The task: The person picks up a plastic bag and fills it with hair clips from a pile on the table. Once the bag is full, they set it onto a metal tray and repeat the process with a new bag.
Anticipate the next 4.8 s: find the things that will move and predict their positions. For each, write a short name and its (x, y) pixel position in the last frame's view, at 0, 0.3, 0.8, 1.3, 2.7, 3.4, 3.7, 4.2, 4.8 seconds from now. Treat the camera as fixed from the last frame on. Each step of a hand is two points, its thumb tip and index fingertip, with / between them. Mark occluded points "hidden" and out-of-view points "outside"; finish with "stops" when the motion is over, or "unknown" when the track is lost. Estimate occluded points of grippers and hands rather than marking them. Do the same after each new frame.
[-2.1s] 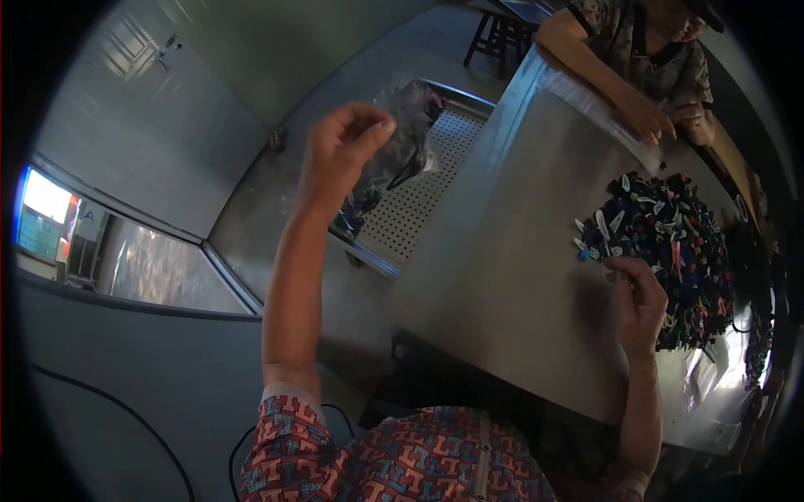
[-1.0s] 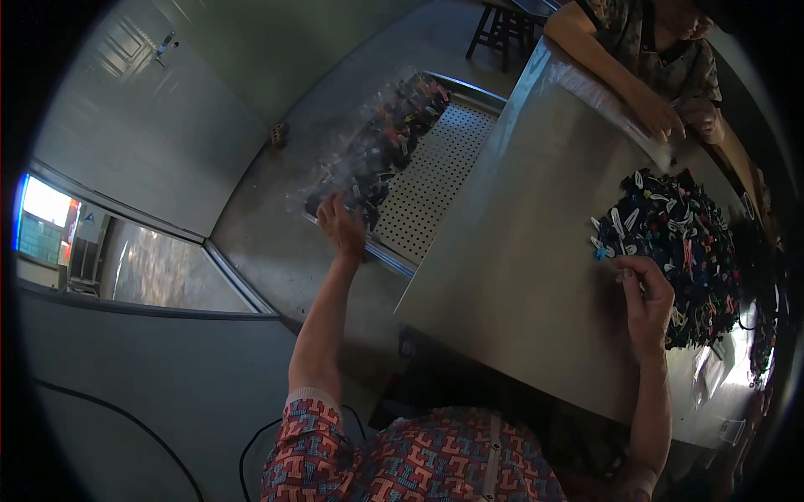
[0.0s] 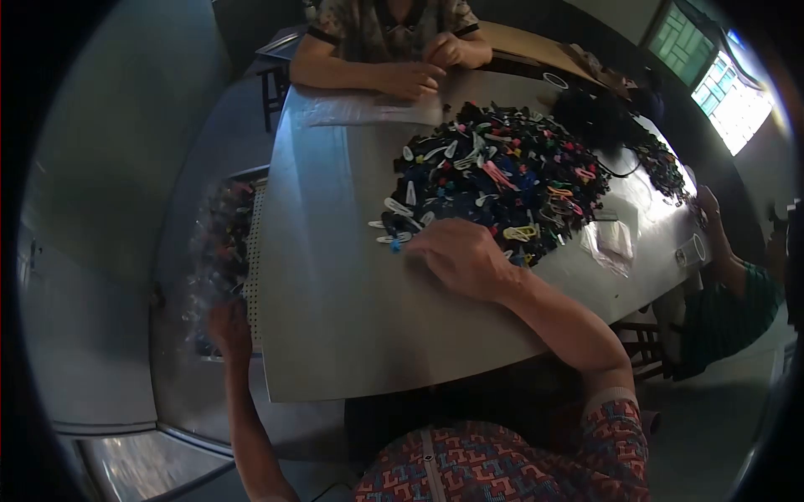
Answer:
small clear plastic bag: (611, 245) (611, 245) (611, 245) (611, 245) (612, 241) (486, 144) (402, 210) (409, 186) (414, 191)
left hand: (241, 310)/(241, 303) (258, 237)/(260, 221) (359, 170)/(352, 156) (372, 173)/(369, 158) (378, 179)/(380, 168) (416, 195)/(394, 148) (420, 214)/(415, 185) (380, 173)/(385, 176) (390, 175)/(388, 171)
right hand: (427, 253)/(415, 246) (431, 256)/(419, 246) (439, 257)/(424, 243) (508, 169)/(507, 154) (630, 214)/(630, 214) (493, 162)/(493, 153) (420, 206)/(411, 190) (458, 155)/(443, 159) (431, 189)/(425, 190)

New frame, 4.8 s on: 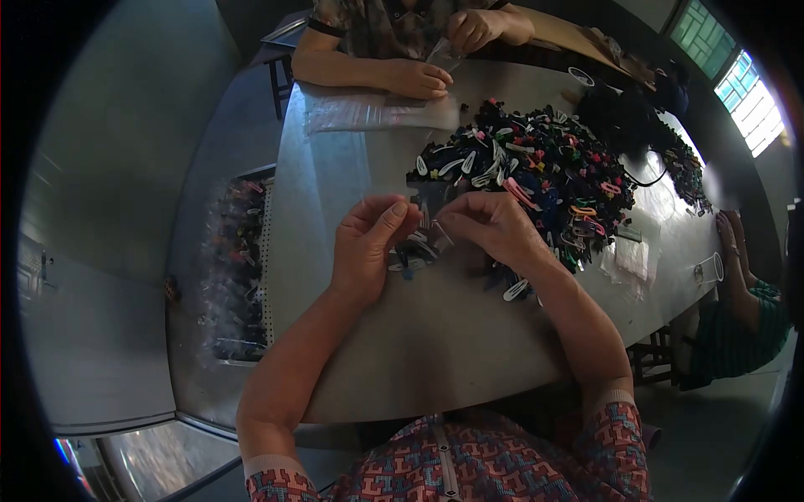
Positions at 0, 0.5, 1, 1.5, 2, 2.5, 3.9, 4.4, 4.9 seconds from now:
left hand: (400, 207)/(398, 199) (424, 234)/(402, 211) (430, 235)/(410, 225) (417, 223)/(411, 222) (416, 222)/(408, 220) (418, 221)/(412, 216) (428, 255)/(437, 224) (427, 259)/(439, 225) (432, 268)/(449, 231)
right hand: (445, 220)/(439, 219) (436, 231)/(447, 228) (434, 240)/(456, 233) (425, 249)/(453, 236) (438, 235)/(443, 225) (434, 238)/(441, 230) (436, 237)/(435, 184) (449, 237)/(444, 185) (444, 239)/(442, 184)

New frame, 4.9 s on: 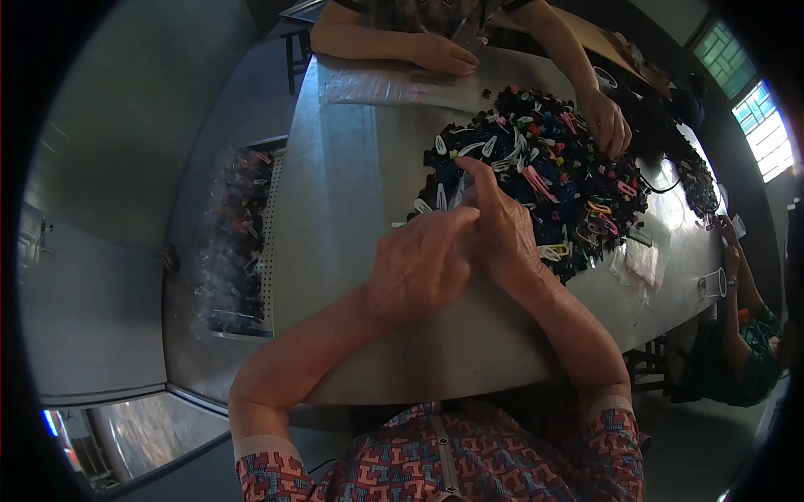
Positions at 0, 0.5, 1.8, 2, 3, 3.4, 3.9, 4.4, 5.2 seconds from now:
small clear plastic bag: (462, 198) (482, 218) (478, 231) (476, 230) (440, 212) stops
left hand: (449, 248)/(473, 210) (466, 255)/(478, 184) (444, 233)/(455, 195) (446, 233)/(457, 196) (426, 231)/(437, 184) (423, 226)/(432, 176) (419, 221)/(424, 173) stops
right hand: (461, 220)/(465, 163) (457, 204)/(468, 150) (453, 222)/(457, 175) (456, 220)/(460, 179) (493, 197)/(489, 181) (484, 222)/(493, 196) (493, 210)/(492, 194) (480, 216)/(474, 194) (480, 214)/(477, 205)

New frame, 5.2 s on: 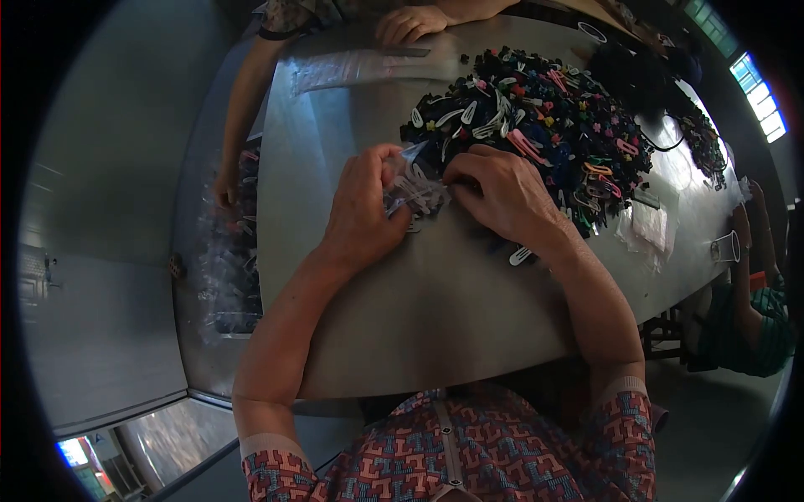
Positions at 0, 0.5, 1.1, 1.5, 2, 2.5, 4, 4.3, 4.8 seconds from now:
small clear plastic bag: (412, 186) (413, 183) (420, 183) (413, 177) (399, 165) (398, 166) (418, 188) (407, 169) (355, 134)
dark snap hair clip: hidden (462, 153) (405, 204) (394, 196) (383, 188) (383, 188) (400, 203) (390, 195) (358, 163)
white snap hair clip: hidden hidden hidden hidden (421, 188) (420, 186) (417, 169) (403, 171) (358, 139)
left hand: (399, 202)/(395, 152) (400, 205)/(397, 154) (410, 212)/(407, 164) (406, 201)/(394, 153) (395, 193)/(380, 144) (392, 192)/(376, 146) (411, 212)/(406, 160) (399, 202)/(391, 147) (369, 169)/(348, 127)
right hand: (461, 187)/(457, 177) (468, 158)/(470, 144) (452, 152)/(451, 140) (446, 162)/(444, 149) (438, 184)/(436, 170) (435, 182)/(435, 168) (427, 165)/(422, 151) (441, 141)/(428, 127) (435, 192)/(433, 182)

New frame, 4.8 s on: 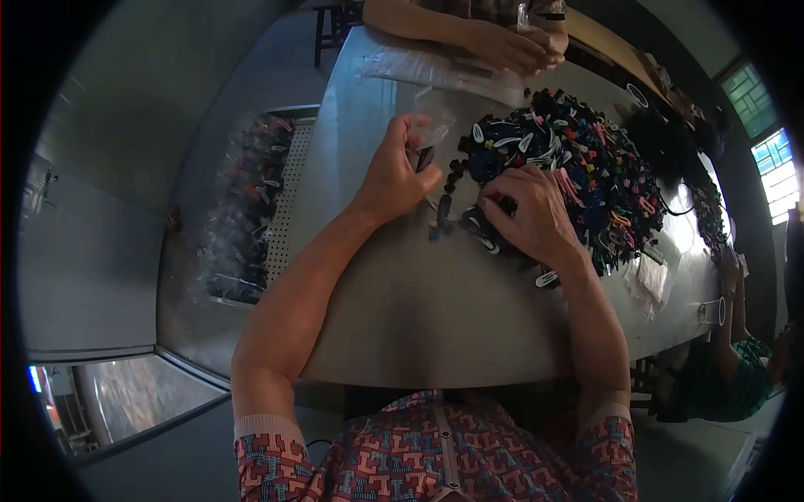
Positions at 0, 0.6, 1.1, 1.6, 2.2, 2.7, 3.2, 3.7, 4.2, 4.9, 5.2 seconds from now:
small clear plastic bag: (430, 132) (436, 137) (446, 142) (460, 152) (464, 153) (437, 156) (374, 118) (240, 227) (239, 233) (250, 239) (252, 234)
dark snap hair clip: (425, 159) (426, 165) (427, 169) (435, 179) hidden hidden hidden hidden hidden hidden hidden
white snap hair clip: (431, 137) (437, 145) (439, 149) (450, 164) (464, 171) hidden hidden hidden hidden hidden hidden
small black hair clip: hidden hidden (469, 172) (478, 136) hidden hidden hidden hidden hidden hidden hidden
left hand: (434, 167)/(424, 123) (433, 173)/(427, 127) (438, 177)/(430, 129) (442, 186)/(443, 141) (457, 201)/(465, 151) (466, 176)/(459, 132) (383, 95)/(390, 90) (251, 212)/(251, 210) (248, 225)/(236, 224) (273, 254)/(269, 242) (274, 257)/(267, 241)
right hand: (490, 205)/(490, 196) (471, 174)/(464, 162) (478, 175)/(474, 167) (487, 141)/(484, 129) (491, 145)/(478, 119) (474, 153)/(467, 144) (499, 129)/(489, 121) (537, 186)/(529, 174) (515, 195)/(507, 186) stops

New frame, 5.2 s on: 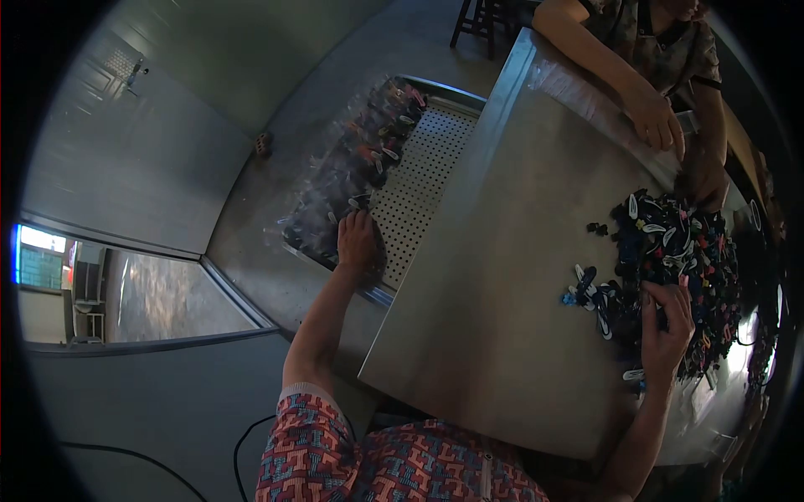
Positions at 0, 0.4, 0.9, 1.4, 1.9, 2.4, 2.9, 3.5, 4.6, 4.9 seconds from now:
left hand: (370, 232)/(368, 213) (373, 219)/(377, 211) (548, 204)/(549, 174) (561, 199)/(554, 189) (571, 199)/(555, 204) (563, 198)/(555, 197) (567, 195)/(565, 196) (574, 204)/(575, 206) (577, 211)/(576, 214) (586, 218)/(582, 220)
right hand: (653, 298)/(652, 286) (651, 304)/(651, 293) (653, 330)/(656, 323) (620, 321)/(620, 311) (614, 318)/(613, 307) (752, 374)/(758, 361) (709, 421)/(710, 416) (707, 408)/(708, 401) (709, 402)/(711, 400) (715, 401)/(713, 396)

